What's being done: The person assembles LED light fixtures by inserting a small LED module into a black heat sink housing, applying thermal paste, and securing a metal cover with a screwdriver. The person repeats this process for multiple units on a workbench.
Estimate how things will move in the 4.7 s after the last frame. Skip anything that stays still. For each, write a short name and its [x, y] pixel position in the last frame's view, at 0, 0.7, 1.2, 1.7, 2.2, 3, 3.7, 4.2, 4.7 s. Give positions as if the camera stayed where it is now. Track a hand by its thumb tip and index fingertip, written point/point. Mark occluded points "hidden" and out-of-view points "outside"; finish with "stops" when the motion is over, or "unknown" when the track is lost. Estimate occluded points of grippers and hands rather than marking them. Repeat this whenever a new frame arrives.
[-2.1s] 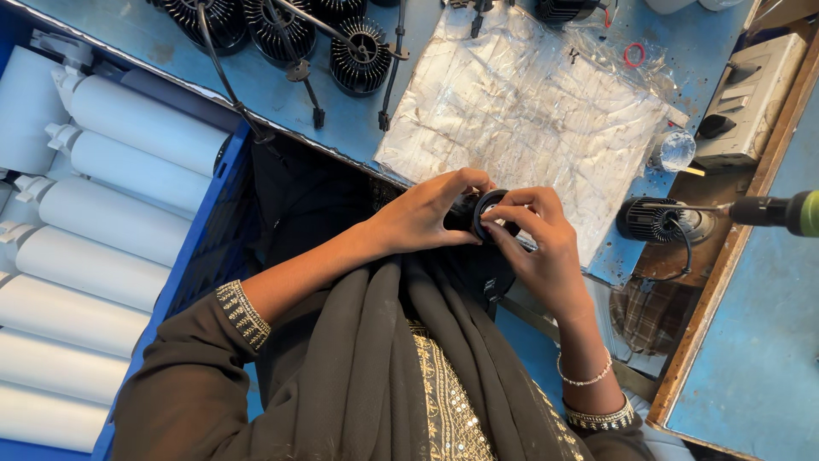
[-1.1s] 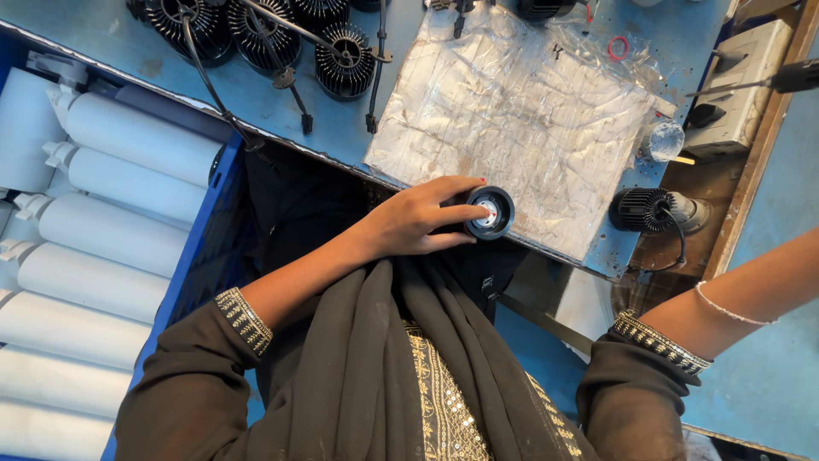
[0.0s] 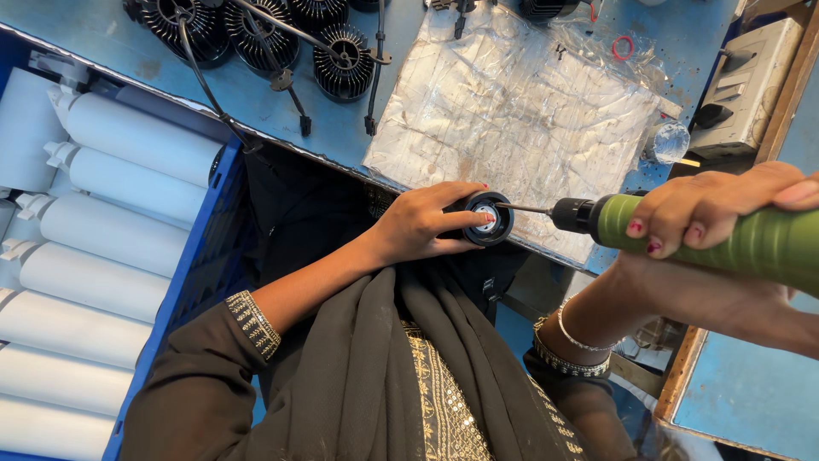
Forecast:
green electric screwdriver: [717, 234] [700, 224] [693, 217] [699, 212] [725, 233] [705, 235] [687, 244] [688, 231] [700, 227]
right hand: outside/[773, 201] outside/[748, 189] outside/[720, 178] outside/[714, 169] outside/[783, 191] outside/[748, 190] [801, 405]/[684, 206] outside/[686, 198] outside/[673, 193]

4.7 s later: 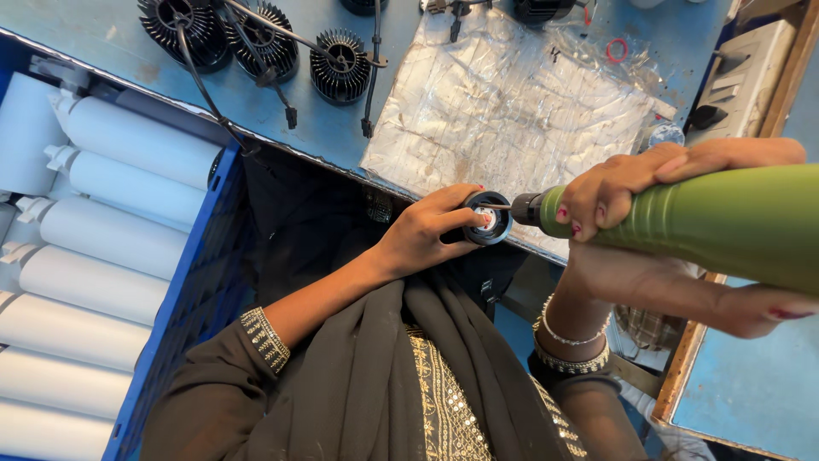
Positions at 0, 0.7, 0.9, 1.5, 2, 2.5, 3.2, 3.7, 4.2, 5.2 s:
black heat sink housing with LED: [485, 218] [485, 213] [484, 212] [485, 210] [484, 210] [480, 231] [485, 209] [486, 205] [486, 198] [486, 206]
green electric screwdriver: [685, 218] [712, 224] [706, 220] [693, 213] [709, 193] [792, 292] [755, 257] [727, 224] [695, 178] [767, 250]
left hand: [473, 247]/[481, 219] [480, 243]/[480, 214] [482, 243]/[479, 215] [483, 243]/[479, 213] [482, 241]/[480, 212] [469, 255]/[489, 210] [484, 243]/[486, 205] [483, 239]/[487, 205] [482, 231]/[486, 197] [485, 240]/[490, 177]
right hand: [813, 349]/[661, 187] outside/[746, 188] outside/[745, 183] outside/[720, 181] outside/[698, 168] outside/[788, 204] outside/[792, 206] outside/[749, 169] [742, 179]/[750, 136] outside/[805, 192]

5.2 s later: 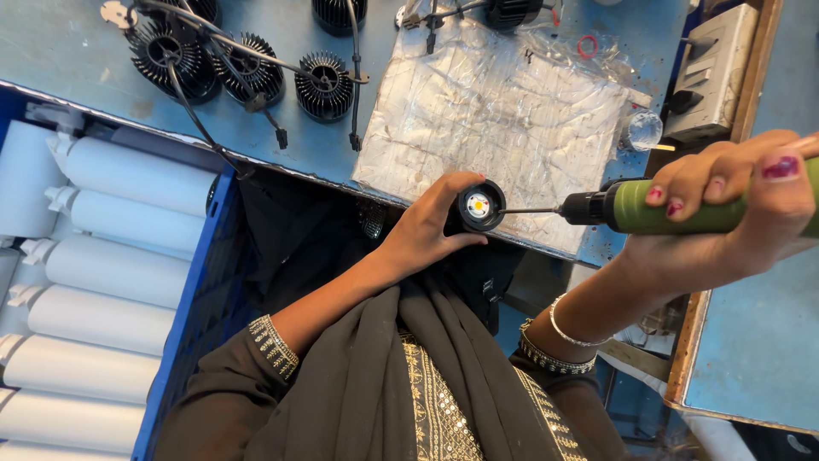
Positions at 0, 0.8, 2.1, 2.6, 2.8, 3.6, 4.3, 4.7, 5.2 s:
black heat sink housing with LED: [477, 206] [490, 215] [494, 206] [104, 119] outside outside stops
green electric screwdriver: [717, 206] [693, 222] [720, 207] outside stops
black heat sink housing with LED: hidden hidden hidden hidden hidden outside outside outside [609, 228]
left hand: [482, 241]/[479, 179] [488, 244]/[498, 194] [494, 239]/[500, 185] [202, 102]/[164, 56] [78, 38]/outside outside outside outside [558, 259]/[566, 162]
right hand: [782, 167]/[769, 159] [703, 192]/[723, 166] [806, 203]/[780, 177] outside [674, 228]/[696, 226] [535, 196]/[536, 191] [539, 180]/[539, 179] [538, 176]/[537, 172] [574, 270]/[612, 230]

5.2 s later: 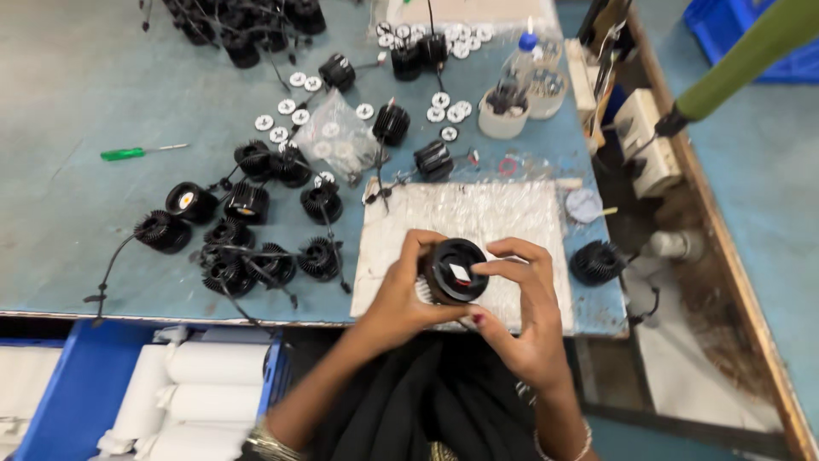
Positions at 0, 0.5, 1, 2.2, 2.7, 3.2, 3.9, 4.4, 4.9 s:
black heat sink housing with LED: [456, 270] [440, 306] [437, 298] [455, 294] [458, 297] [457, 297] [459, 303] [442, 286] [448, 284]
left hand: [474, 310]/[447, 243] [460, 336]/[436, 279] [464, 331]/[432, 281] [487, 314]/[445, 275] [490, 320]/[450, 276] [490, 320]/[449, 276] [489, 329]/[455, 283] [458, 288]/[458, 273] [451, 288]/[454, 280]
right hand: [476, 311]/[484, 273] [460, 311]/[456, 296] [502, 288]/[488, 273] [471, 306]/[472, 288] [480, 302]/[476, 290] [475, 313]/[474, 273] [475, 310]/[474, 292] [469, 283]/[470, 275] [469, 289]/[467, 281]

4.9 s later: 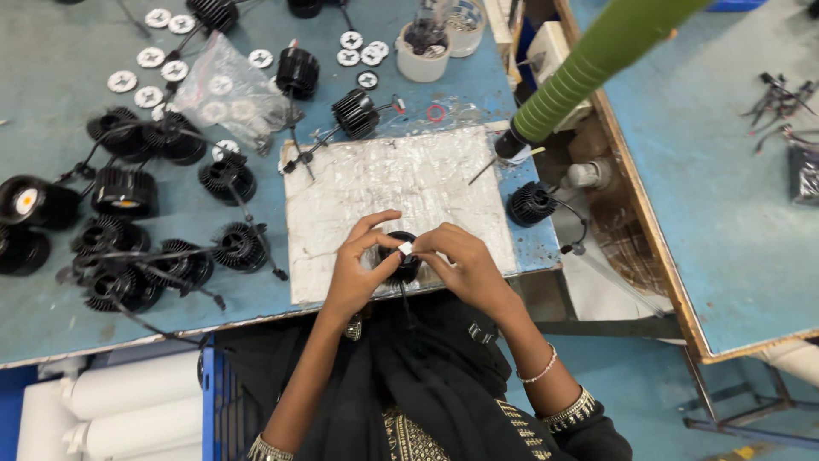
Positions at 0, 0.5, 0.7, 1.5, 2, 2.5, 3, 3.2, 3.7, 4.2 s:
thin paste applicator stick: [536, 151] [536, 151] [536, 151] [535, 143] [535, 137] [531, 136] [530, 135] [530, 138] [538, 143] [537, 147]
right hand: [421, 256]/[418, 249] [426, 263]/[417, 253] [425, 262]/[417, 251] [546, 149]/[548, 130] [542, 139]/[541, 129] [544, 140]/[536, 137] [544, 139]/[534, 133] [545, 142]/[539, 137] [546, 144]/[544, 145] [550, 147]/[546, 148]

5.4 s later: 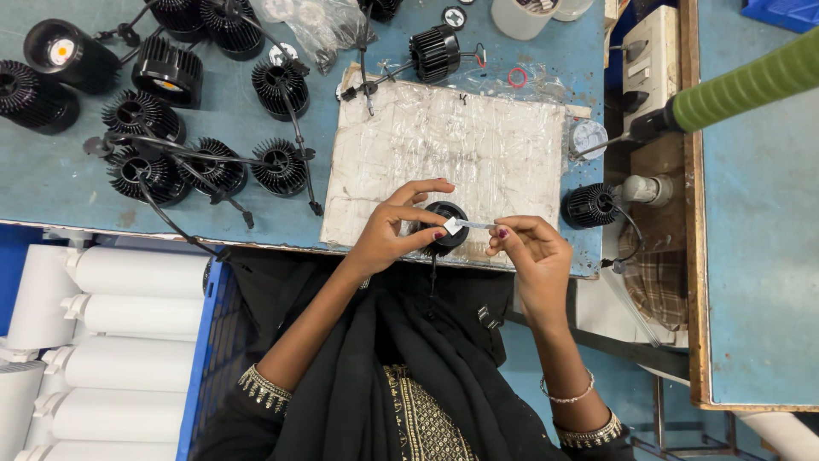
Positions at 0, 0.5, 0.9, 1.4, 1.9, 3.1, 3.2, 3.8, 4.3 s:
thin paste applicator stick: [477, 225] [467, 237] [463, 242] [465, 244] [475, 236] [485, 239] [487, 238] [803, 171] [593, 150]
right hand: [503, 232]/[499, 224] [488, 254]/[484, 246] [490, 263]/[477, 250] [497, 267]/[486, 253] [496, 245]/[492, 237] [510, 246]/[507, 240] [512, 246]/[510, 237] [803, 201]/[803, 192] [614, 154]/[615, 146]

